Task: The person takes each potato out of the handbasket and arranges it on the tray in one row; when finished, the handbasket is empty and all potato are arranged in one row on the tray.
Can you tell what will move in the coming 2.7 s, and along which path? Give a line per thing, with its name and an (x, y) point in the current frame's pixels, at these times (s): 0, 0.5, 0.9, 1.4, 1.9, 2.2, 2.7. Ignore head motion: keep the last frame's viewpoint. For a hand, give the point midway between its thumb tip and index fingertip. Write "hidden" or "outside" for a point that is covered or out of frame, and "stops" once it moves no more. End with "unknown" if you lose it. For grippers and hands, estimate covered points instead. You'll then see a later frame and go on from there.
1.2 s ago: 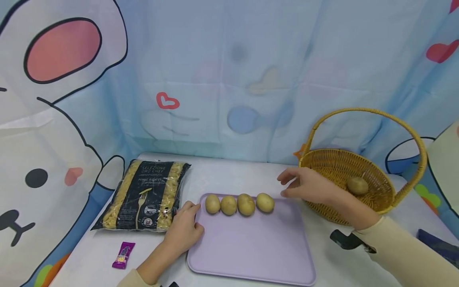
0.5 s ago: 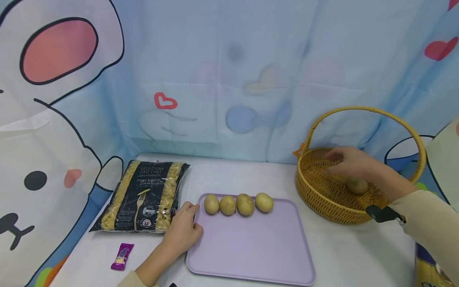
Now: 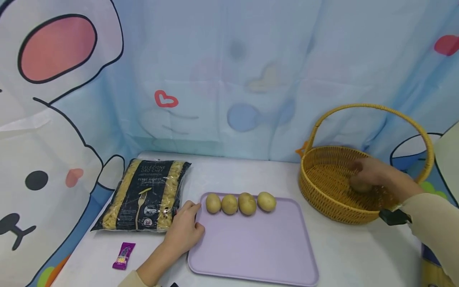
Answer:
brown potato: (360, 183) (358, 184) (351, 181) (343, 177) (326, 181) (310, 189) (290, 203)
right hand: (358, 173) (361, 179) (355, 177) (347, 176) (333, 180) (317, 189) (297, 203)

